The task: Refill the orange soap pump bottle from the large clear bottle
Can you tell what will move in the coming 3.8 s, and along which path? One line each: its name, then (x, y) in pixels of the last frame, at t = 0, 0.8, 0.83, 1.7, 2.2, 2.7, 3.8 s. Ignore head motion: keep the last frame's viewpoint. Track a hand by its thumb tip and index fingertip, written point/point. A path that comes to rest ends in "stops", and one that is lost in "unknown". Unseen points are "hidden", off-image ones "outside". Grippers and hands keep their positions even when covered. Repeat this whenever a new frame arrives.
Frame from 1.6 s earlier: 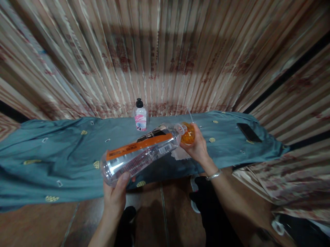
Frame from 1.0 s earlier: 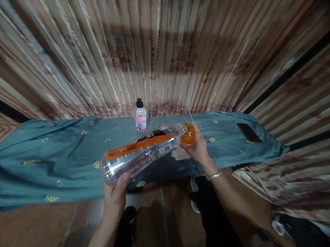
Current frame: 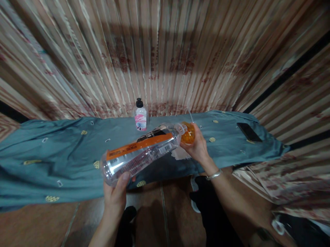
left hand: (127, 170)/(114, 149) (127, 170)/(113, 150) (127, 170)/(113, 150) (127, 169)/(115, 150) (127, 170)/(112, 148) (127, 170)/(113, 150) (127, 166)/(122, 151)

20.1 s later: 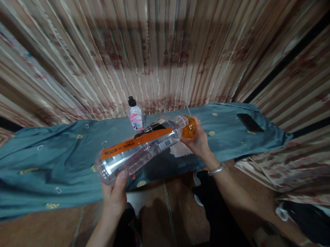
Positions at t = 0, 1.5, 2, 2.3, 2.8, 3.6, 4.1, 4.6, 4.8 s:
left hand: (126, 166)/(118, 150) (127, 166)/(129, 169) (128, 165)/(129, 168) (127, 165)/(130, 167) (127, 166)/(126, 163) (127, 166)/(126, 163) stops

